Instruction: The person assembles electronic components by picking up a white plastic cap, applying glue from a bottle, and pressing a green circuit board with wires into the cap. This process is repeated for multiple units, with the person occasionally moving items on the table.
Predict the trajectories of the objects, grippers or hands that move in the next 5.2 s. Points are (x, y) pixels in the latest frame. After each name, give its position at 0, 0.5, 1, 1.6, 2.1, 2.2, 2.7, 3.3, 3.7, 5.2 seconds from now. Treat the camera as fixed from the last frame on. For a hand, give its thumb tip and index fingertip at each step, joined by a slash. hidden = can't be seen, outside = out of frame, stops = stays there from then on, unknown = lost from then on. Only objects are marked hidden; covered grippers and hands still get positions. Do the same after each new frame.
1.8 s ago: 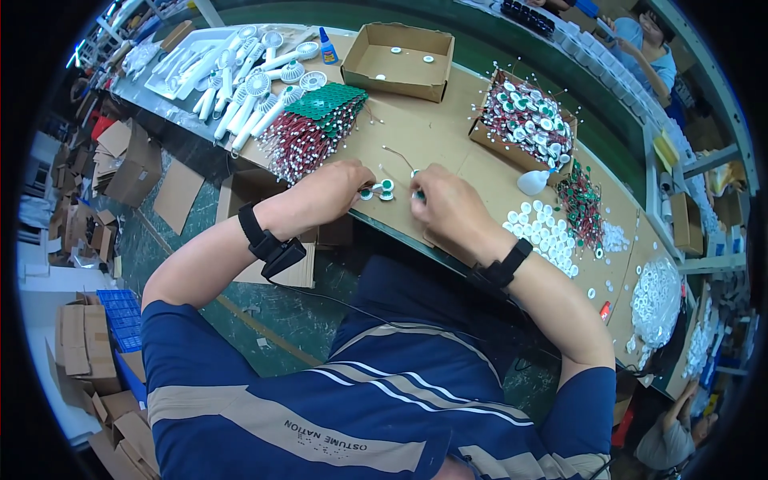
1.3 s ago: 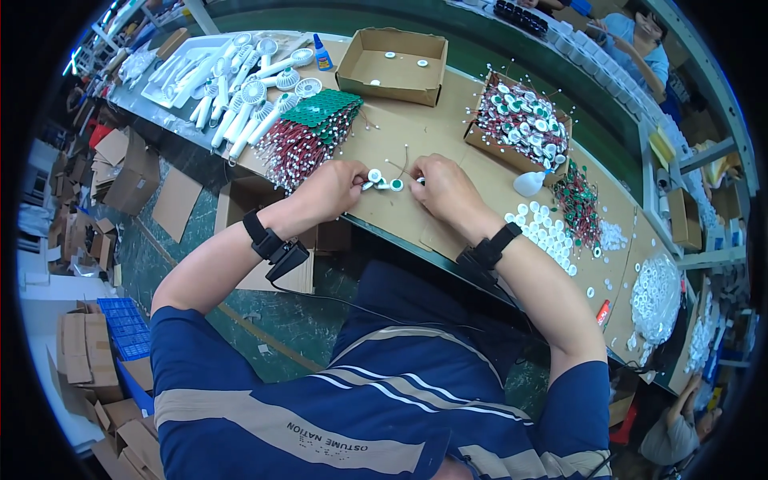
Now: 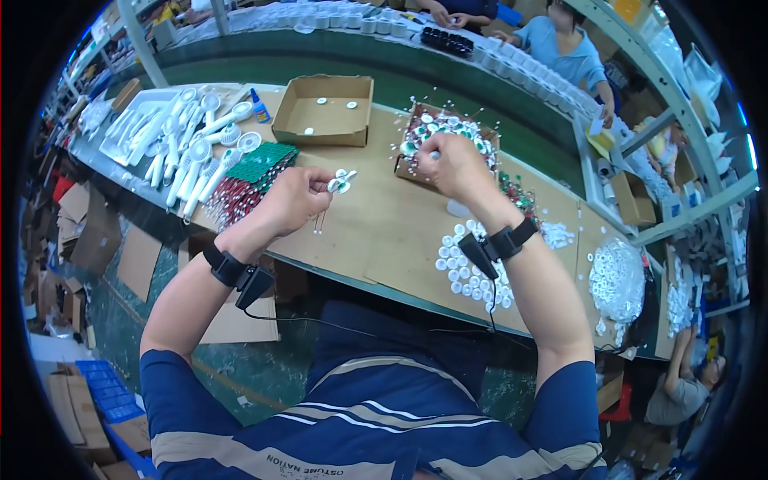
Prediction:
bunch of white caps with wired boards: (341, 181) (430, 100) hidden hidden hidden hidden hidden hidden hidden hidden
white cap with wired green board: (434, 155) (497, 134) hidden hidden hidden hidden hidden hidden hidden hidden
left hand: (328, 195)/(336, 183) (416, 113)/(419, 101) (416, 115)/(419, 109) (465, 154)/(475, 144) (465, 134)/(471, 126) (464, 133)/(473, 122) (402, 262)/(417, 241) (403, 275)/(418, 255) (402, 270)/(414, 252) (422, 294)/(443, 258)
right hand: (419, 163)/(423, 163) (493, 133)/(498, 131) (491, 129)/(493, 124) (549, 193)/(548, 175) (542, 309)/(544, 298) (542, 314)/(545, 303) (493, 319)/(494, 310) (486, 321)/(490, 313) (531, 330)/(536, 323) (536, 247)/(535, 238)

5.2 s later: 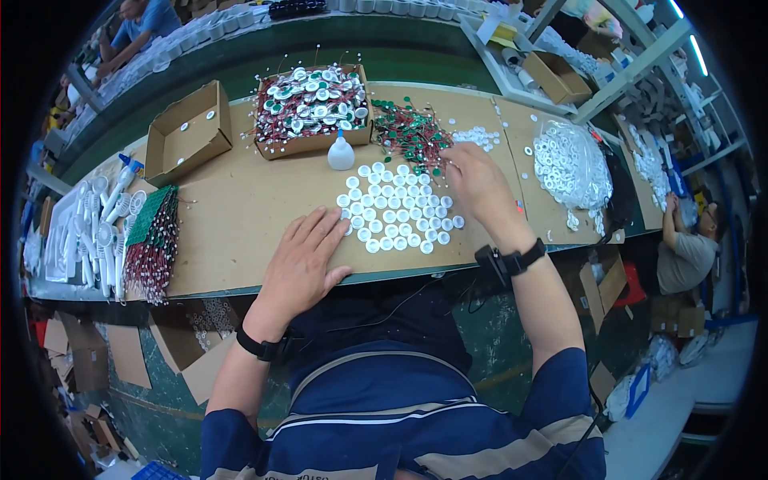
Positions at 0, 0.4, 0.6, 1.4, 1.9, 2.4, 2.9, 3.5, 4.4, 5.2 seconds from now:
round green circuit board with wires: hidden hidden (450, 126) (443, 119) (470, 102) (477, 99) (431, 183) (358, 294) (379, 282) (376, 284)
white plastic cap: (347, 229) (347, 229) (347, 229) (347, 229) (347, 229) (347, 229) (347, 229) (347, 229) (347, 242) (336, 260)
left hand: (345, 271)/(347, 224) (349, 274)/(348, 228) (350, 275)/(351, 231) (346, 275)/(348, 233) (347, 273)/(350, 231) (349, 272)/(351, 230) (343, 259)/(339, 219) (349, 302)/(352, 288) (346, 256)/(350, 233) (329, 277)/(336, 265)
right hand: (451, 166)/(446, 156) (440, 137)/(438, 135) (449, 129)/(448, 127) (442, 124)/(442, 123) (469, 101)/(465, 102) (478, 99)/(474, 100) (436, 182)/(431, 179) (365, 297)/(362, 294) (382, 286)/(377, 279) (379, 288)/(374, 282)

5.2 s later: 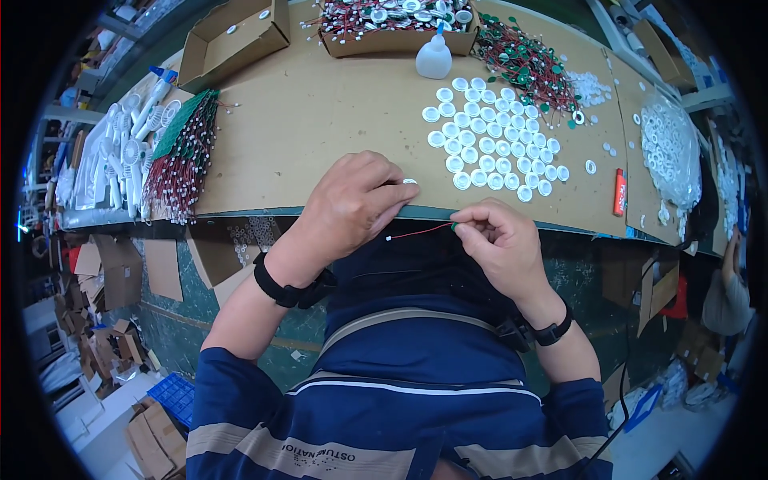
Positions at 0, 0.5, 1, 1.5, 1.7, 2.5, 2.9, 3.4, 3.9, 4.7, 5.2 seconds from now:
round green circuit board with wires: (455, 224) (454, 223) (433, 211) (421, 228) (427, 224) (428, 224) (425, 209) (413, 194) (415, 196) stops
left hand: (398, 204)/(409, 192) (401, 200)/(412, 171) (402, 212)/(411, 188) (411, 232)/(408, 234) (412, 216)/(409, 214) (402, 206)/(410, 188) (395, 198)/(411, 175) (400, 207)/(407, 183) (403, 205)/(406, 187) stops
right hand: (458, 229)/(453, 221) (455, 229)/(450, 219) (439, 215)/(432, 207) (427, 236)/(421, 217) (436, 233)/(433, 215) (436, 239)/(434, 224) (434, 219)/(432, 202) (423, 204)/(423, 189) (427, 204)/(425, 189) (428, 204)/(421, 188) (435, 202)/(424, 185)

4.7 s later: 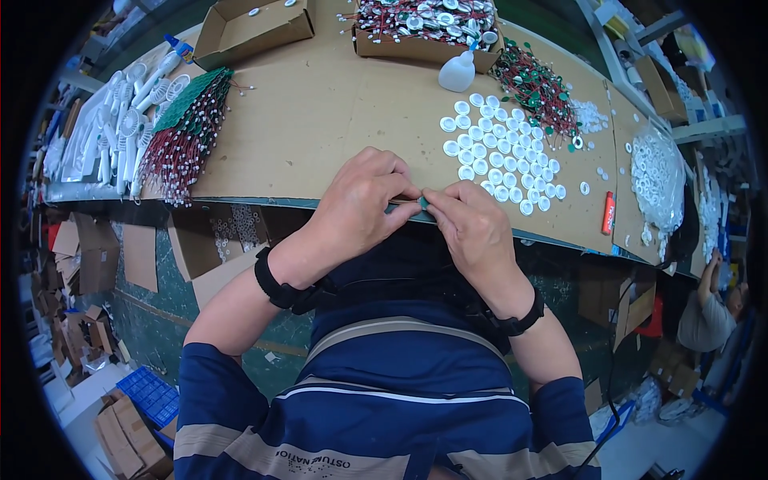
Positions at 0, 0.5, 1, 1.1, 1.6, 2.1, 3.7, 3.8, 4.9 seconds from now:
right hand: (434, 211)/(429, 195) (440, 210)/(433, 192) (445, 210)/(436, 193) (444, 210)/(435, 193) (441, 209)/(431, 192) (440, 205)/(431, 192) (436, 207)/(437, 195) (440, 205)/(441, 193) (455, 95)/(464, 76)

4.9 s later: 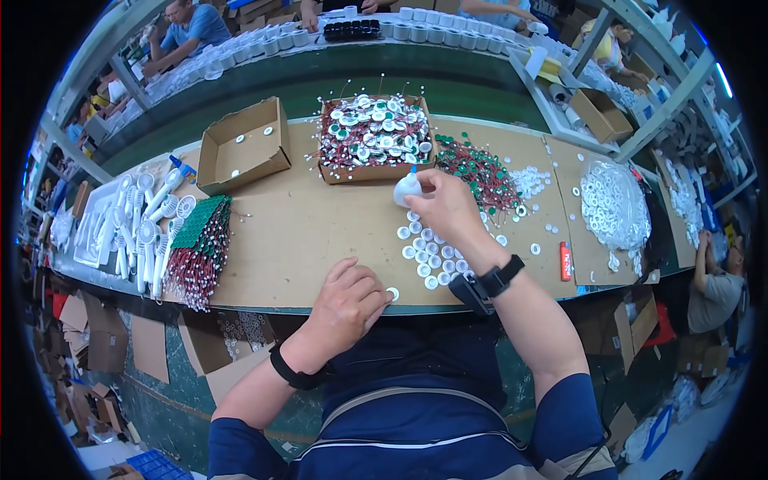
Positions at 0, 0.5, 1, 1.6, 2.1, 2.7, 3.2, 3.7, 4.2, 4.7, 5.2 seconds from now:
white glue bottle with blue nozzle: (408, 190) (437, 281) (451, 293) (452, 289) (450, 286) (450, 286) (452, 289) (452, 288) (459, 287) (469, 287) (472, 286)
right hand: (408, 202)/(414, 181) (436, 290)/(433, 272) (444, 307)/(447, 283) (449, 292)/(451, 278) (447, 284)/(450, 273) (445, 283)/(448, 272) (449, 285)/(451, 274) (449, 285)/(451, 274) (457, 283)/(455, 273) (477, 279)/(465, 268) (483, 278)/(469, 266)

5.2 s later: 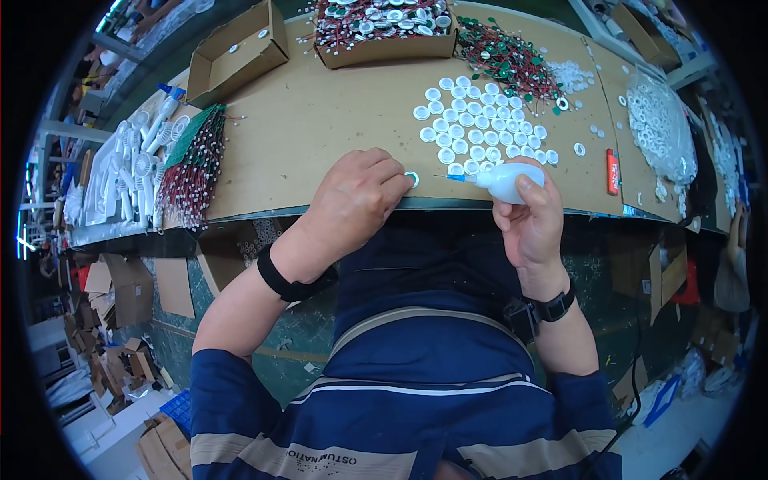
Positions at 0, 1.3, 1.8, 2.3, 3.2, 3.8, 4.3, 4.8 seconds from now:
white glue bottle with blue nozzle: (509, 181) (517, 192) (549, 166) (594, 131) (601, 132) stops
round green circuit board with wires: (410, 179) (277, 105) stops
white plastic cap: (412, 179) (279, 104) stops
white plastic cap: (427, 134) (427, 134) (427, 134) (427, 134) (430, 159) (429, 160) (431, 165) (424, 171)
round green circuit board with wires: hidden hidden hidden hidden hidden (548, 113) (567, 104) (504, 162)
left hand: (394, 195)/(406, 184) (271, 111)/(271, 109) (344, 137)/(347, 127) (411, 162)/(416, 145) (432, 166)/(434, 151) (433, 168)/(433, 155) (434, 172)/(435, 158) (403, 152)/(402, 134)
right hand: (522, 174)/(504, 160) (536, 193)/(521, 177) (540, 179)/(549, 152) (585, 140)/(603, 122) (546, 107)/(542, 100) (552, 116)/(556, 119) (575, 104)/(570, 94) (510, 171)/(502, 157)

